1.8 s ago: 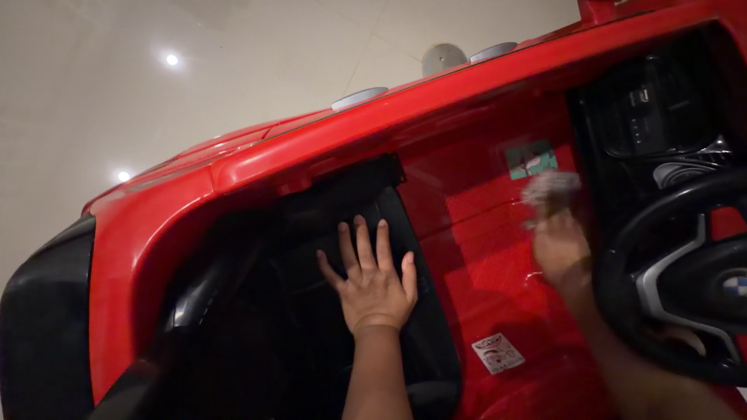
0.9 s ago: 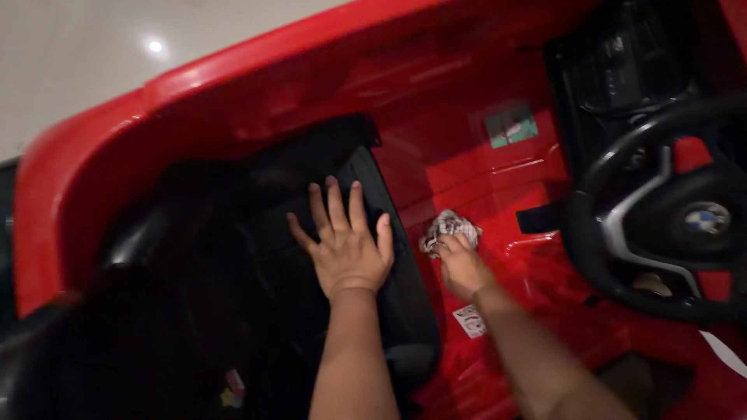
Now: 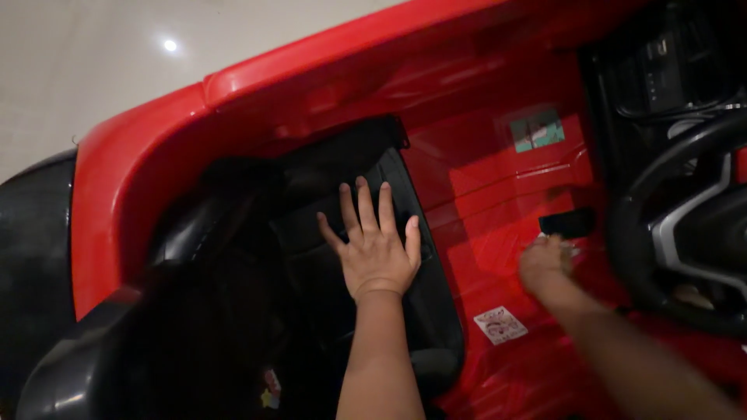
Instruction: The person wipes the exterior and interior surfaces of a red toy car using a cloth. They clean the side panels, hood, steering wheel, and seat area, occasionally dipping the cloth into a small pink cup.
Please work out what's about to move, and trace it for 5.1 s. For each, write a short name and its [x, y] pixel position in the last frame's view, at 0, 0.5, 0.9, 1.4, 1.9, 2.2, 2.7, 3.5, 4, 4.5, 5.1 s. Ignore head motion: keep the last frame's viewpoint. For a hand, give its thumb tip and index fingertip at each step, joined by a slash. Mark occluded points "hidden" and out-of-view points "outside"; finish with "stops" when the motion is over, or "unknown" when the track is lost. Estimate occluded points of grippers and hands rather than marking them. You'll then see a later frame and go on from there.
pink and white plaid cloth: [560, 247] [591, 244] [510, 271] [467, 308] outside hidden hidden hidden hidden hidden hidden
left hand: [413, 220]/[382, 186] [412, 218]/[381, 184] [408, 215]/[375, 182] [421, 219]/[371, 175] outside unknown
right hand: [537, 263]/[537, 254] [552, 267]/[553, 258] [470, 282]/[475, 271] [456, 297]/[449, 299] outside unknown

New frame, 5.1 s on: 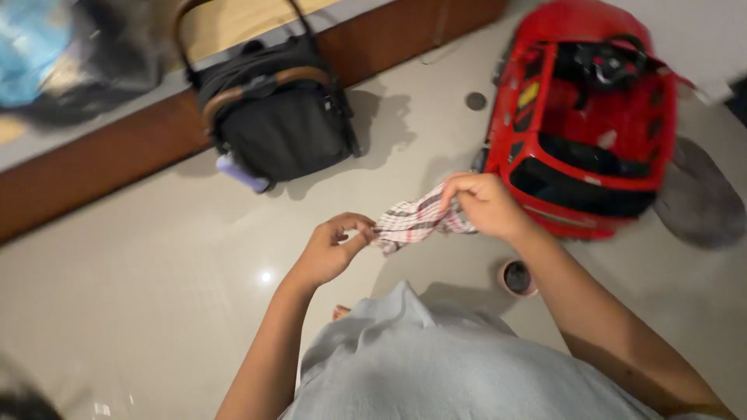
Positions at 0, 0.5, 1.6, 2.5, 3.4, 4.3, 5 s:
pink and white plaid cloth: [420, 218] [471, 153] [540, 67] [496, 119] [494, 134] [498, 148] [574, 184]
left hand: [376, 240]/[377, 231] [468, 139]/[467, 146] [471, 112]/[472, 115] [455, 99]/[457, 98] [458, 100]/[460, 96] [475, 121]/[480, 119] [514, 125]/[529, 116]
right hand: [460, 198]/[442, 205] [484, 156]/[503, 125] [527, 69]/[539, 48] [487, 126]/[492, 108] [480, 143]/[487, 122] [497, 161]/[503, 144] [566, 188]/[585, 186]

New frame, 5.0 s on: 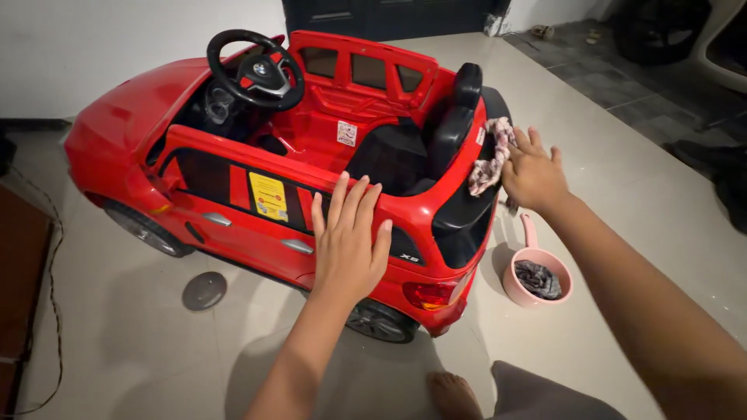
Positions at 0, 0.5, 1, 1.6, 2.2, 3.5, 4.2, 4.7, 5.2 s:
pink and white plaid cloth: [493, 157] [443, 224] [461, 267] [456, 258] [474, 218] [470, 298] [497, 240] [451, 269] [400, 301]
red ride-on toy car: [298, 169] [298, 169] [298, 169] [298, 169] [298, 169] [298, 169] [310, 196] [334, 189] [301, 175]
left hand: [386, 226]/[375, 190] [399, 219]/[397, 187] [402, 216]/[402, 188] [408, 211]/[402, 190] [408, 206]/[399, 192] [398, 220]/[384, 200] [379, 326]/[416, 313] [363, 330]/[403, 303] [188, 367]/[276, 341]
right hand: [501, 170]/[499, 143] [460, 240]/[439, 207] [467, 279]/[455, 253] [468, 258]/[461, 232] [464, 228]/[476, 192] [476, 290]/[473, 277] [488, 216]/[462, 216] [475, 221]/[451, 225] [399, 271]/[375, 280]

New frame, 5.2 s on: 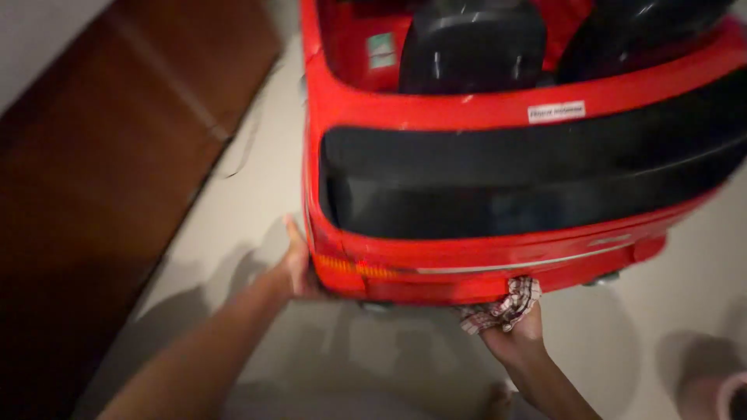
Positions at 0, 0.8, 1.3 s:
pink and white plaid cloth: [505, 307] [421, 330] [632, 270]
red ride-on toy car: [490, 93] [434, 83] [409, 103]
left hand: [283, 217]/[360, 247] [219, 193]/[273, 224] [250, 205]/[256, 216]
right hand: [529, 276]/[492, 264] [421, 315]/[413, 312] [603, 253]/[599, 269]

